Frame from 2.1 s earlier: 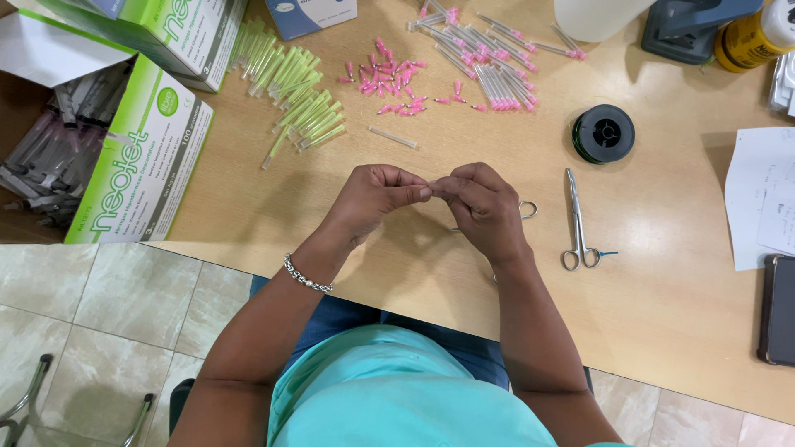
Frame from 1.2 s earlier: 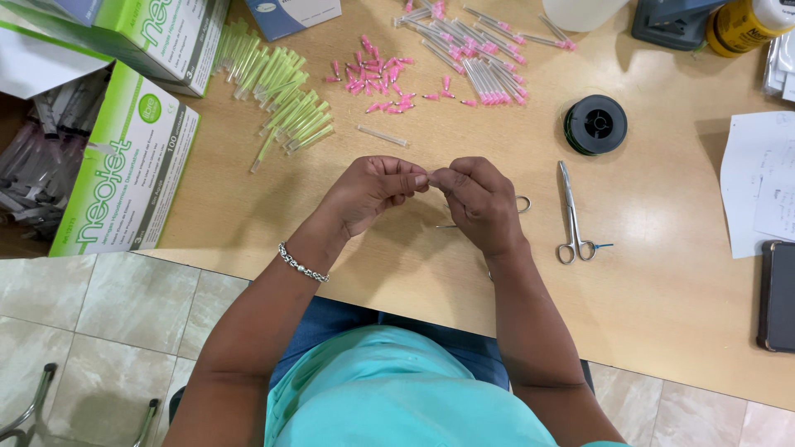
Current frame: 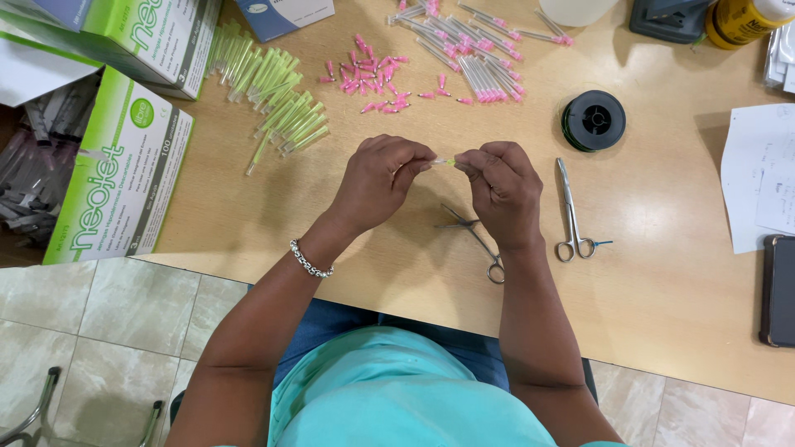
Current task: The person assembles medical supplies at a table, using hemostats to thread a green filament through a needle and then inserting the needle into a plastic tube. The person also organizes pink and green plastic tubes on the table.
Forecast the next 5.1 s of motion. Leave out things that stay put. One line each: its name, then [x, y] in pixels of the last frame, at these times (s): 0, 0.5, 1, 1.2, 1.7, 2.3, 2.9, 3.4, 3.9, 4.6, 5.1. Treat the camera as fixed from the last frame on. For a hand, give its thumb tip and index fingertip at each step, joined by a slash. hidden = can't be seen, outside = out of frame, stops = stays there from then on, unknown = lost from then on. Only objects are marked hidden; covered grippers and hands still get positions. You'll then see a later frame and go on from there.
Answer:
clear plastic tube: [437, 161] [445, 163] [447, 162] [447, 163] [447, 166] [449, 166] [447, 183] [442, 186] [444, 184] [442, 177] [447, 165]
needle threaded with green filament: [453, 161] [452, 162] [453, 162] [452, 163] [450, 167] [453, 166] [453, 186] [446, 187] [448, 184] [446, 177] [451, 162]
left hand: [427, 160]/[434, 159] [434, 160]/[443, 159] [440, 160]/[448, 158] [440, 161]/[446, 159] [442, 165]/[448, 162] [442, 167]/[449, 162] [440, 186]/[438, 189] [442, 193]/[442, 190] [444, 191]/[446, 188] [440, 178]/[449, 159] [447, 172]/[445, 151]
right hand: [463, 155]/[462, 156] [465, 158]/[461, 157] [465, 157]/[463, 157] [460, 160]/[461, 159] [448, 173]/[454, 154] [456, 173]/[460, 152] [440, 195]/[441, 170] [446, 196]/[444, 182] [448, 191]/[451, 179] [446, 176]/[453, 171] [454, 161]/[460, 157]

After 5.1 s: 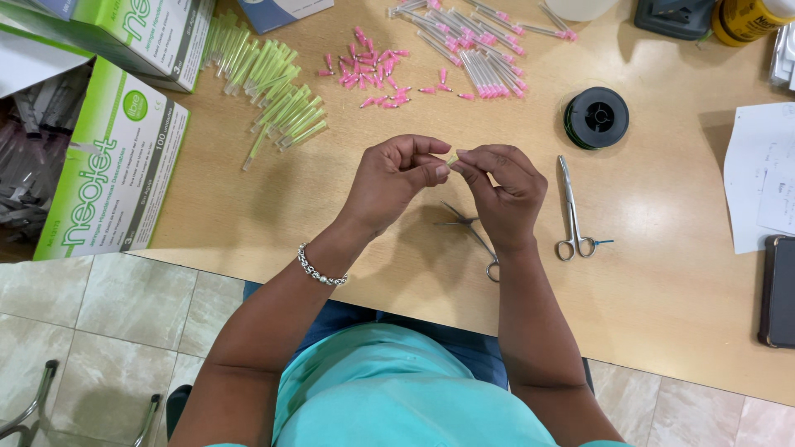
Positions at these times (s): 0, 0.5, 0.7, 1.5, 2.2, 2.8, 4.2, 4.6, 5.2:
needle with pink hub: hidden hidden hidden hidden [438, 4] [286, 174] [228, 147] [220, 158] [256, 204]
clear plastic needle cap: hidden hidden hidden hidden hidden [296, 192] [239, 158] [235, 167] hidden
clear plastic tube: [448, 163] [401, 167] [345, 148] hidden hidden hidden hidden hidden hidden
needle threaded with green filament: [452, 160] [404, 167] [349, 148] hidden hidden hidden hidden hidden hidden
bunch of green plastic tubes: [268, 81] [268, 81] [268, 81] [268, 81] [268, 81] [268, 81] [268, 81] [259, 89] [272, 124]
left hand: [448, 170]/[447, 149] [399, 172]/[400, 165] [344, 155]/[341, 149] [478, 92]/[468, 93] [437, 17]/[428, 26] [283, 182]/[293, 175] [229, 157]/[232, 145] [225, 168]/[227, 157] [258, 212]/[264, 206]
right hand: [455, 159]/[461, 155] [443, 161]/[444, 157] [450, 156]/[448, 153] [506, 137]/[509, 132] [510, 141]/[509, 132] [360, 169]/[343, 162] [313, 89]/[305, 61] [319, 58]/[311, 33] [336, 91]/[315, 75]

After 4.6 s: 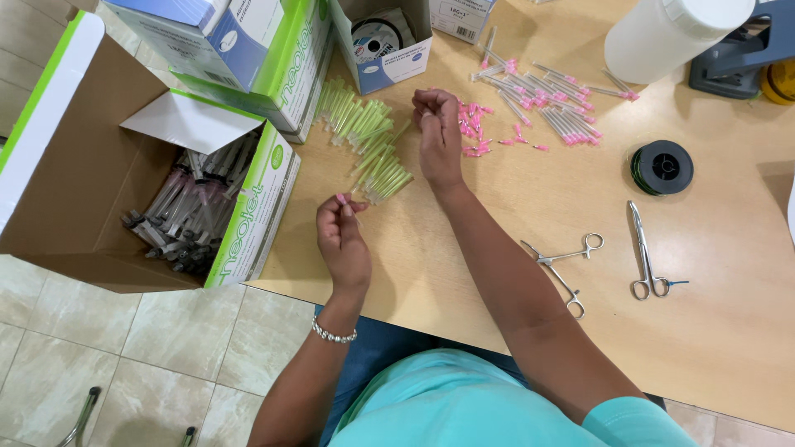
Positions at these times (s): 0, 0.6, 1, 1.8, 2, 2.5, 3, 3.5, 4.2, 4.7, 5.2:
needle with pink hub: [342, 200] [372, 241] hidden hidden hidden hidden hidden hidden hidden hidden hidden
bunch of green plastic tubes: [366, 140] [381, 170] [383, 167] [368, 133] [356, 122] [365, 127] stops
bunch of capped pink needles: [549, 98] [549, 98] [549, 98] [549, 98] [549, 98] [549, 98] [549, 98] [549, 98] [562, 102] [609, 126] [591, 129]
left hand: [344, 208]/[348, 199] [374, 247]/[377, 243] [403, 264]/[403, 258] [406, 182]/[385, 162] [393, 176]/[376, 145] [401, 172]/[369, 139] [411, 180]/[376, 142] [408, 178]/[374, 143] stops
right hand: [427, 116]/[423, 96] [438, 143]/[424, 130] [426, 173]/[420, 164] [416, 136]/[407, 128] [389, 127]/[381, 120] [446, 100]/[439, 93] [469, 183]/[519, 158] [439, 149]/[496, 125] [488, 63]/[489, 51] [544, 62]/[541, 52] [537, 21]/[537, 10]

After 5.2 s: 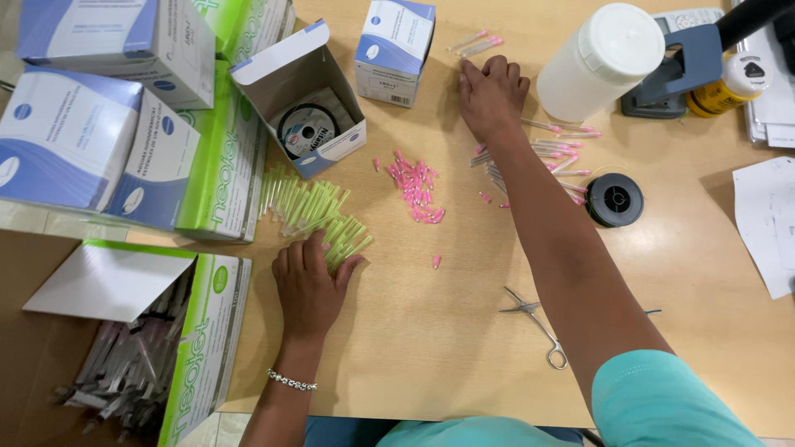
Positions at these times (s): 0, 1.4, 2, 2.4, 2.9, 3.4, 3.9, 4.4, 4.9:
needle with pink hub: hidden hidden [521, 268] [509, 278] [529, 271] [480, 298] stops
clear plastic needle cap: hidden hidden hidden [509, 285] [515, 290] [428, 271] [431, 243] [462, 274] [462, 280]
left hand: [361, 257]/[323, 235] [347, 273]/[344, 245] [522, 278]/[532, 261] [504, 285]/[504, 281] [503, 297]/[514, 290] [437, 274]/[420, 273] [436, 246]/[427, 234] [457, 275]/[457, 261] [460, 266]/[446, 261]
right hand: [465, 78]/[464, 65] [494, 282]/[498, 279] [550, 291]/[554, 273] [512, 280]/[519, 274] [529, 264]/[539, 267] [492, 286]/[506, 288] [497, 277]/[507, 272] [513, 229]/[506, 212] [496, 204]/[476, 188]

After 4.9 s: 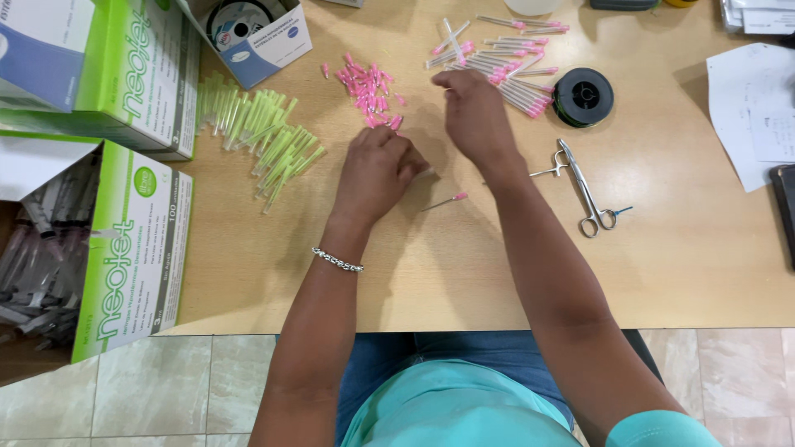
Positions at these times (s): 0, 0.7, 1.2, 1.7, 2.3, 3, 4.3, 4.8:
black spool of green filament: [583, 97] [583, 97] [582, 92] [542, 95] [478, 137] [581, 180] [679, 193] [714, 199]
length of green filament: hidden hidden hidden hidden [451, 149] [436, 91] [515, 118] [529, 132]
single capped pink needle: [458, 94] [436, 90] stops
left hand: [422, 165]/[406, 159] [402, 145]/[394, 135] [408, 141]/[399, 131] [440, 144]/[444, 129] [447, 154]/[459, 140] outside unknown
right hand: [457, 94]/[435, 78] [445, 96]/[445, 95] [559, 105]/[621, 63] [518, 137]/[605, 62] [448, 188]/[510, 90] [570, 200]/[604, 171] [645, 201]/[672, 195] [688, 207]/[704, 208]

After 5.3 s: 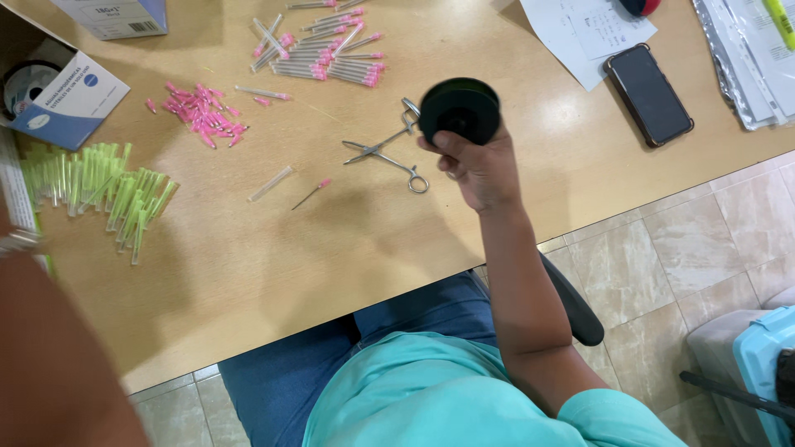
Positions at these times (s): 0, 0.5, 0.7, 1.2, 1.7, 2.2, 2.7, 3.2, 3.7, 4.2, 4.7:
black spool of green filament: [460, 113] [411, 48] [409, 37] [435, 63] [428, 65] stops
steel scissors with blue tie: [414, 110] [414, 110] [414, 110] [414, 110] [435, 129] [445, 131] [406, 127] [464, 138] [475, 161] stops
length of green filament: [317, 114] [357, 203] [354, 167] [352, 177] [338, 170] [300, 136] [299, 140] [334, 176] [323, 254] [364, 197] [361, 118]
needle with pink hub: [312, 194] [312, 194] [312, 194] [312, 194] [312, 194] [312, 194] [312, 194] [312, 194] [312, 194] [312, 194] [311, 160]
right hand: [432, 136]/[452, 116] [384, 78]/[408, 43] [391, 54]/[409, 35] [425, 56]/[470, 60] [461, 165]/[463, 147] [446, 179]/[457, 174] [416, 151]/[424, 163] [476, 173]/[481, 158] [334, 125]/[334, 110] [414, 41]/[418, 41] [403, 48]/[405, 41]

